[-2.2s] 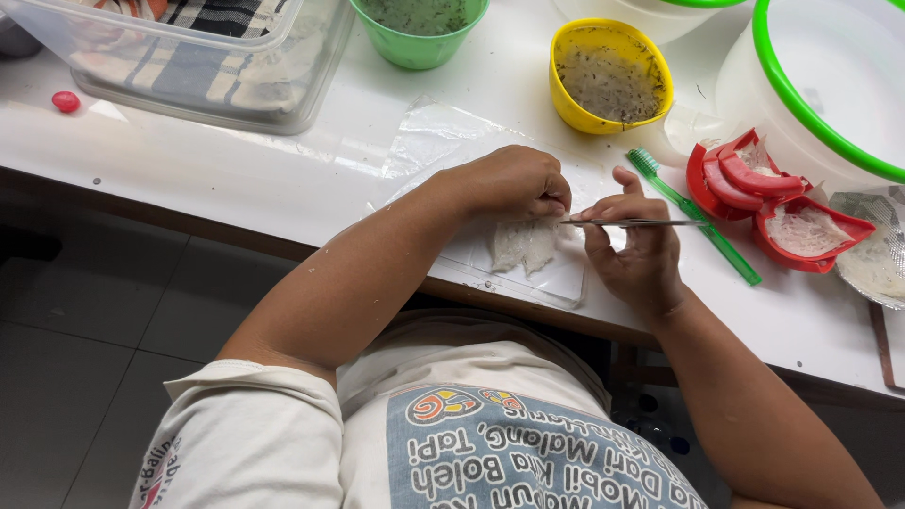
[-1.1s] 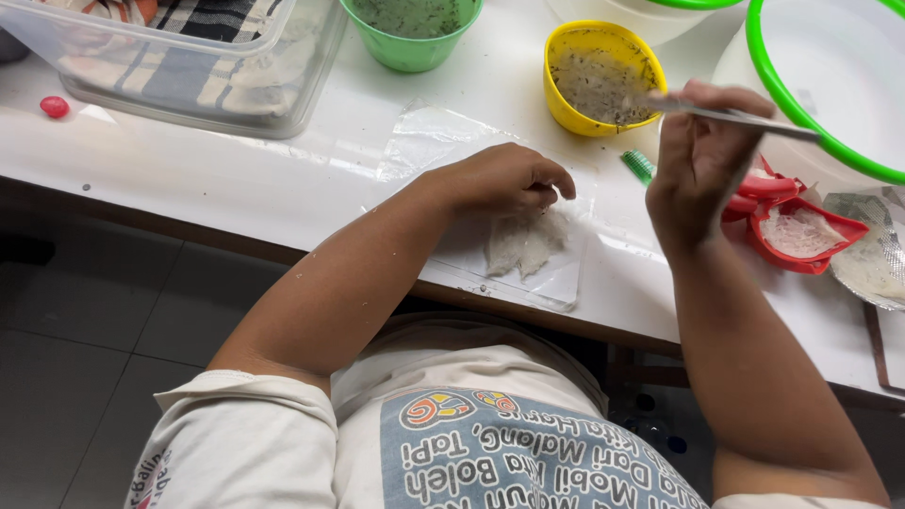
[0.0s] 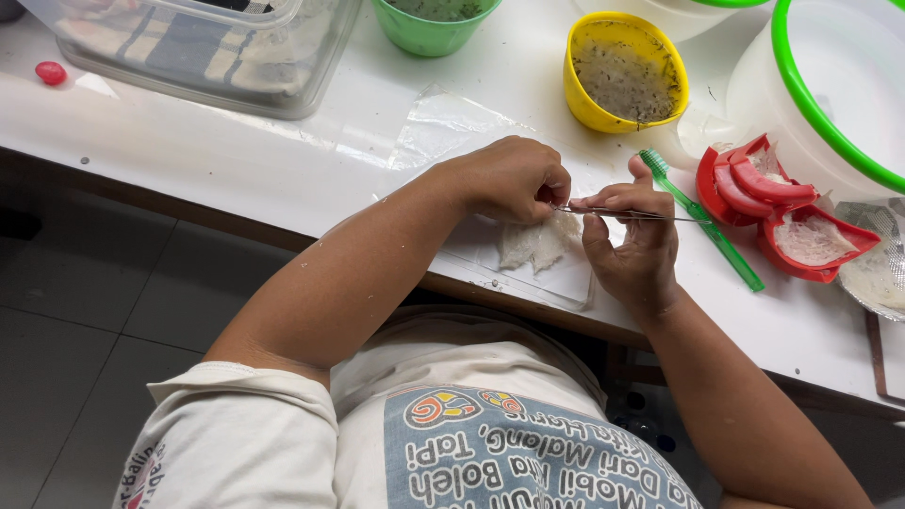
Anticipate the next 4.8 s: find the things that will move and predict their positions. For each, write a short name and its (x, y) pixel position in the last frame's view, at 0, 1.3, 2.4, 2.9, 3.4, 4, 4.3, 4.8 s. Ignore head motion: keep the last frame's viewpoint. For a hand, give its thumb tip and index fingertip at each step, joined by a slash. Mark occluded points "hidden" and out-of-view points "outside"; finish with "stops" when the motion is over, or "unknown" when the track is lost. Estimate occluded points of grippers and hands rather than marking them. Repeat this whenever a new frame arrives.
metal tweezers: (633, 215) (689, 220) (639, 229) (656, 236) (636, 228) (649, 231) (649, 231) (641, 227)
left hand: (547, 209)/(559, 206) (573, 205)/(563, 212) stops
right hand: (587, 211)/(610, 211) (625, 209)/(661, 210) (598, 222)/(617, 223) (609, 222)/(633, 228) (597, 222)/(614, 223) (604, 221)/(626, 225) (603, 221)/(623, 226) (600, 216)/(617, 221)

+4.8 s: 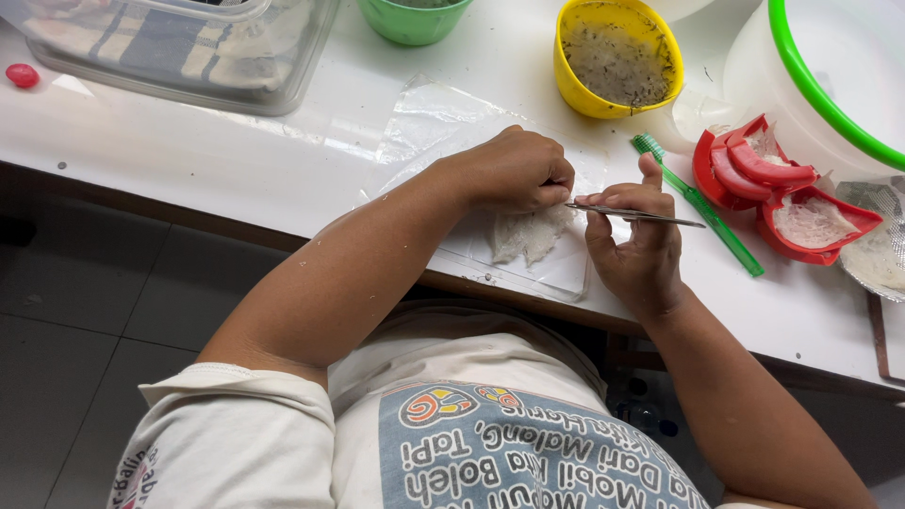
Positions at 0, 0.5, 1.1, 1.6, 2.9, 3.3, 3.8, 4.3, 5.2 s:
metal tweezers: (635, 215) (655, 219) (642, 215) (700, 88) (664, 199) (707, 188) (710, 49) (675, 150) (648, 166)
left hand: (568, 191)/(550, 202) (551, 204)/(559, 203) (551, 202)/(562, 199) (564, 202)/(553, 197) (562, 196)/(569, 198) (570, 187)/(577, 188) (557, 204)/(566, 201) (540, 214)/(555, 203) (550, 189)/(555, 187)
right hand: (593, 206)/(611, 209) (603, 207)/(630, 212) (599, 207)/(618, 210) (676, 89)/(670, 78) (623, 209)/(645, 189) (657, 199)/(691, 175) (691, 68)/(683, 59) (621, 179)/(643, 155) (600, 191)/(619, 165)

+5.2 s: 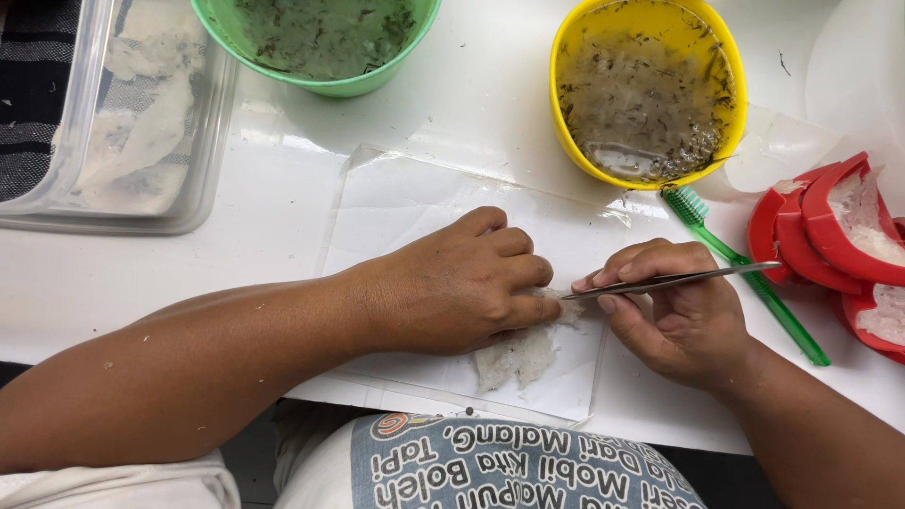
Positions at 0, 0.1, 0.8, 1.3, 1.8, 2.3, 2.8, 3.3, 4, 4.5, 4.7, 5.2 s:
metal tweezers: (670, 280) (676, 278) (659, 293) (695, 297) (679, 287) (743, 209) (648, 313) (663, 305) (663, 299) (691, 298) (794, 291) (682, 309)
left hand: (537, 315)/(545, 308) (536, 318)/(549, 310) (530, 326)/(547, 318) (531, 328)/(550, 320) (530, 326)/(557, 320) (518, 314)/(550, 291) (490, 344)/(514, 317) (489, 345)/(513, 318) (492, 369)/(548, 319) (491, 366)/(548, 318) (490, 365)/(543, 319) (498, 363)/(549, 325)
right hand: (605, 301)/(631, 278) (606, 298)/(635, 274) (595, 310)/(618, 288) (613, 309)/(643, 291) (606, 303)/(639, 282) (697, 195)/(695, 186) (594, 321)/(604, 302) (608, 305)/(618, 294) (608, 307)/(630, 287) (627, 290)/(652, 283) (741, 259)/(776, 252) (623, 315)/(636, 302)

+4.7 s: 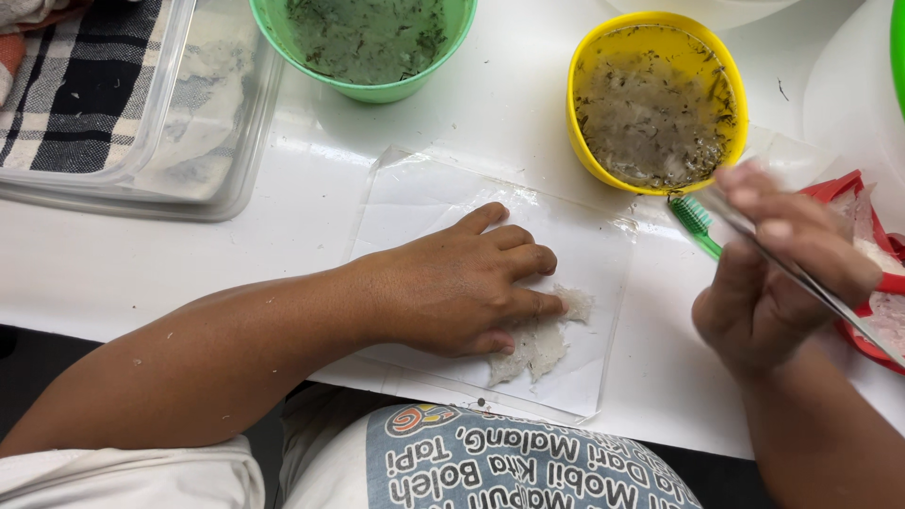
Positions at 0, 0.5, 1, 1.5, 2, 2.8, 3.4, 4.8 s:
metal tweezers: (799, 276) (693, 297) (668, 305) (707, 301) (659, 306) (674, 305) (710, 306) (820, 270)
left hand: (506, 349)/(558, 308) (514, 347)/(564, 312) (517, 349)/(562, 309) (520, 349)/(566, 314) (521, 354)/(565, 314) stops
right hand: (750, 246)/(783, 239) (636, 303)/(649, 289) (609, 310)/(631, 294) (632, 306)/(663, 293) (599, 308)/(613, 295) (613, 311)/(631, 296) (636, 308)/(661, 298) (748, 241)/(821, 255)

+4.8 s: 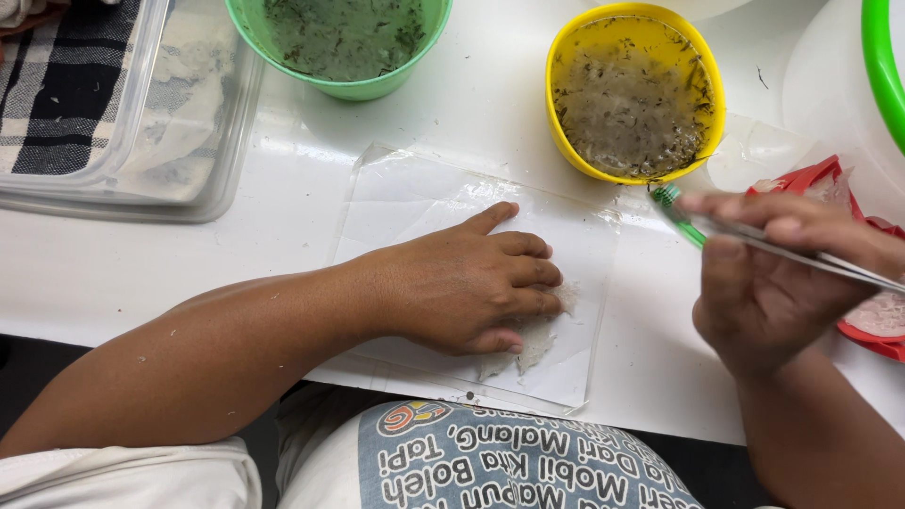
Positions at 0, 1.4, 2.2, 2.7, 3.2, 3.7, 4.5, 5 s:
metal tweezers: (799, 254) (654, 261) (655, 263) (659, 264) (789, 175) (632, 297) (717, 303) (740, 254)
left hand: (517, 350)/(560, 306) (529, 343)/(562, 291) (528, 345)/(564, 292) (527, 346)/(561, 293) (514, 303)/(538, 270) (500, 329)/(524, 304) (500, 326)/(514, 309) (518, 312)/(534, 288)
right hand: (729, 229)/(799, 239) (601, 282)/(610, 256) (598, 282)/(611, 258) (604, 283)/(605, 262) (762, 170)/(767, 151) (584, 302)/(599, 285) (630, 285)/(661, 287) (675, 256)/(701, 244)

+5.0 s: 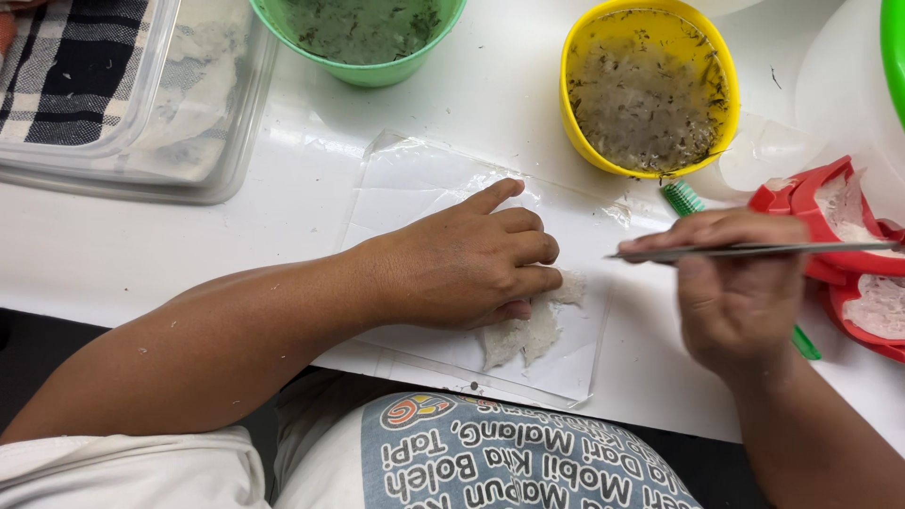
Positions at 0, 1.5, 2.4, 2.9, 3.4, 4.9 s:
metal tweezers: (752, 250) (659, 290) (680, 287) (663, 293) (802, 184) (633, 314)
left hand: (525, 305)/(542, 281) (522, 310)/(541, 278) (524, 311)/(544, 281) (526, 310)/(542, 280) (520, 303)/(527, 292) (505, 310)/(503, 307)
right hand: (686, 252)/(714, 239) (597, 293)/(619, 276) (613, 299)/(637, 282) (601, 295)/(622, 286) (754, 166)/(753, 157) (587, 311)/(598, 301)

